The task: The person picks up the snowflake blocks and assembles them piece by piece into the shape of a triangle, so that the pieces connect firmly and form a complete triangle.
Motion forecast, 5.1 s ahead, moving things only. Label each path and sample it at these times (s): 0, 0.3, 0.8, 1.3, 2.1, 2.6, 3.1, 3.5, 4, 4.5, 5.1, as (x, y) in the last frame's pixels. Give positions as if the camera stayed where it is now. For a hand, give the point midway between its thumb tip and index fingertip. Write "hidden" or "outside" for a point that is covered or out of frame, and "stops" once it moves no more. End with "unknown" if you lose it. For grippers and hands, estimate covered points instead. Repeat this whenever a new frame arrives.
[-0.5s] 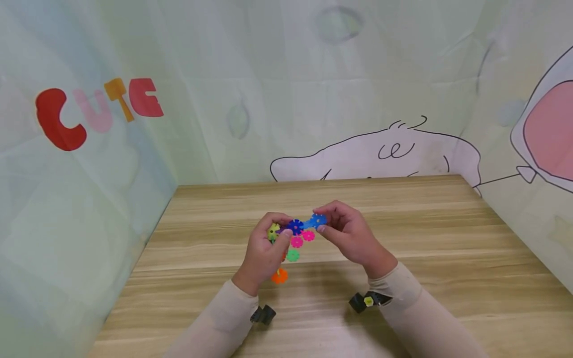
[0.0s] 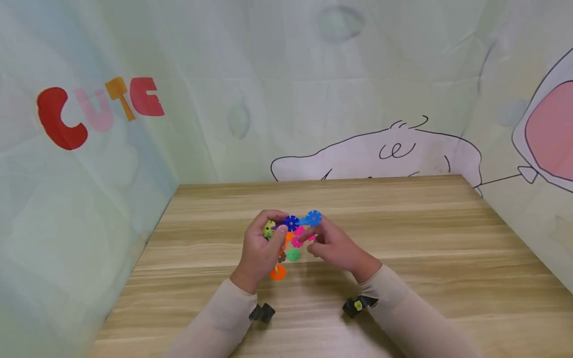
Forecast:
green snowflake block: (293, 255) (294, 255) (306, 261) (309, 268) (313, 245) (328, 213) (326, 216) (326, 218) (325, 220) (323, 217) (329, 221)
right hand: (295, 234) (286, 254) (295, 258) (301, 266) (303, 242) (315, 213) (313, 216) (313, 218) (312, 219) (309, 216) (296, 232)

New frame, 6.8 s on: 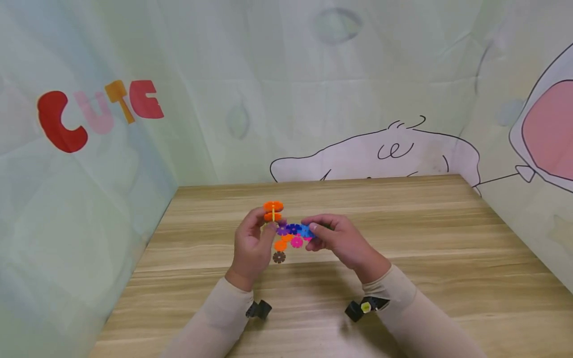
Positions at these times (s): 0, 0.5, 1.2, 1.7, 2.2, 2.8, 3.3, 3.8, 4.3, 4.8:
multicolored snowflake block assembly: (287, 230) (282, 235) (276, 238) (272, 234) (275, 235) (277, 237) (278, 238) (278, 239) (279, 240) (279, 245)
green snowflake block: hidden hidden hidden (312, 234) (315, 235) (317, 238) (319, 239) (318, 242) (320, 243) (319, 252)
brown snowflake block: (279, 257) (279, 257) (279, 257) (279, 257) (278, 258) (311, 261) (311, 265) (311, 271) (314, 269) (319, 224)
left hand: (267, 214) (256, 205) (248, 201) (234, 199) (236, 199) (240, 200) (243, 201) (244, 203) (240, 201) (249, 205)
right hand: (295, 224) (288, 230) (292, 229) (289, 251) (277, 269) (302, 258) (304, 265) (301, 269) (305, 271) (303, 224)

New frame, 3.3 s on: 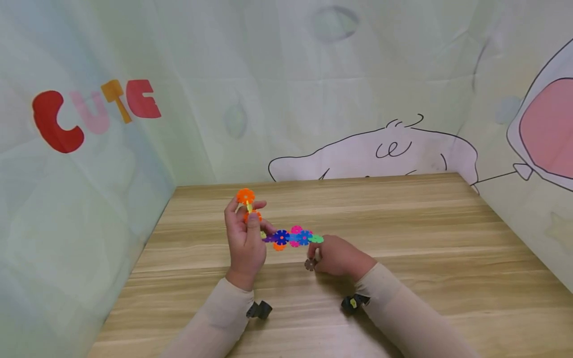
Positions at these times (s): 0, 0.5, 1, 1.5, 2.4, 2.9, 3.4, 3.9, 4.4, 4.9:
multicolored snowflake block assembly: (277, 238) (276, 239) (277, 240) (278, 245) (286, 261) stops
green snowflake block: (317, 239) (316, 242) (318, 243) (317, 252) (317, 281) (317, 284) (324, 284) (326, 280) (325, 266) (326, 268)
brown snowflake block: (310, 265) (309, 270) (313, 269) (317, 223) (305, 224) (304, 226) (300, 225) (286, 220) stops
pink snowflake block: (307, 235) (307, 235) (307, 235) (307, 235) (307, 235) (307, 235) (307, 235) (307, 235) (309, 237) (313, 246)
left hand: (241, 201) (242, 203) (238, 201) (247, 205) (279, 220) (280, 224) (278, 223) (264, 218) (261, 218) (271, 220)
right hand: (302, 264) (299, 268) (304, 270) (302, 224) (293, 222) (290, 226) (288, 225) (297, 223) (298, 240) (302, 247)

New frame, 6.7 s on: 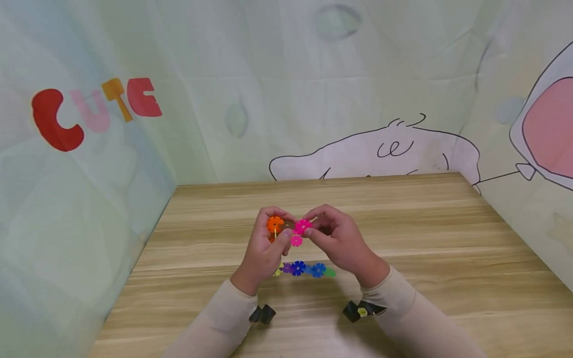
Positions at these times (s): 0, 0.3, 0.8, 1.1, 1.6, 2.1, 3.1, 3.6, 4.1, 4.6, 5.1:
brown snowflake block: (288, 225) (290, 225) (290, 226) (287, 223) (284, 223) (285, 224) (285, 223) (282, 222) (283, 224) (284, 227) (277, 219)
pink snowflake block: (303, 227) (303, 227) (301, 228) (298, 225) (297, 224) (297, 226) (296, 225) (294, 222) (296, 224) (296, 226) (289, 221)
pink snowflake block: (296, 241) (296, 241) (296, 241) (296, 241) (296, 241) (310, 246) (317, 245) (311, 220) (309, 225) (308, 227) (302, 223)
right hand: (293, 225) (293, 226) (290, 228) (294, 220) (291, 239) (301, 242) (306, 245) (299, 219) (296, 224) (294, 227) (296, 214)

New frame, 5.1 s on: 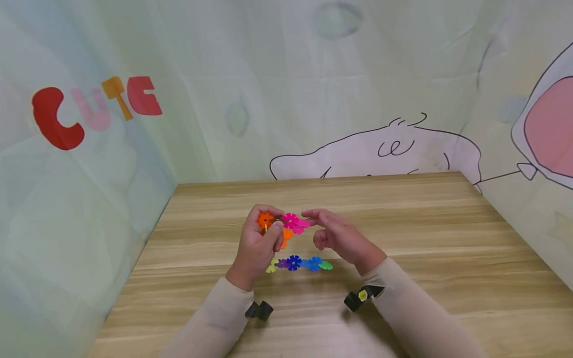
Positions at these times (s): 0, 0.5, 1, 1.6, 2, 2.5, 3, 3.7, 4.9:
orange snowflake block: hidden hidden (292, 246) (316, 249) (322, 251) (316, 230) (314, 217) (315, 219) (311, 216)
right hand: (296, 214) (280, 229) (288, 235) (306, 246) (313, 252) (303, 230) (303, 215) (302, 216) (294, 229)

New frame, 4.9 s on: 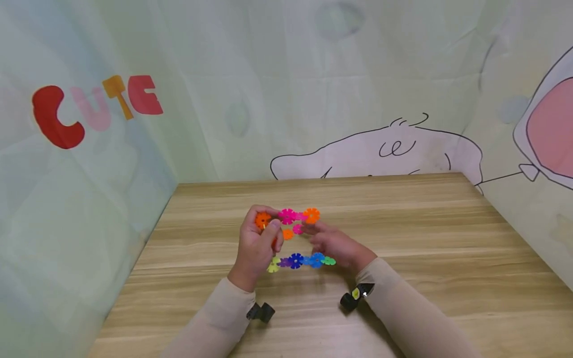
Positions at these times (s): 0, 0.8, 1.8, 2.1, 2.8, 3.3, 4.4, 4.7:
pink snowflake block: (298, 229) (317, 245) (328, 249) (324, 227) (325, 213) (325, 216) (320, 215) (322, 219)
right hand: (295, 229) (308, 235) (315, 248) (307, 226) (310, 210) (311, 215) (309, 208) (296, 219)

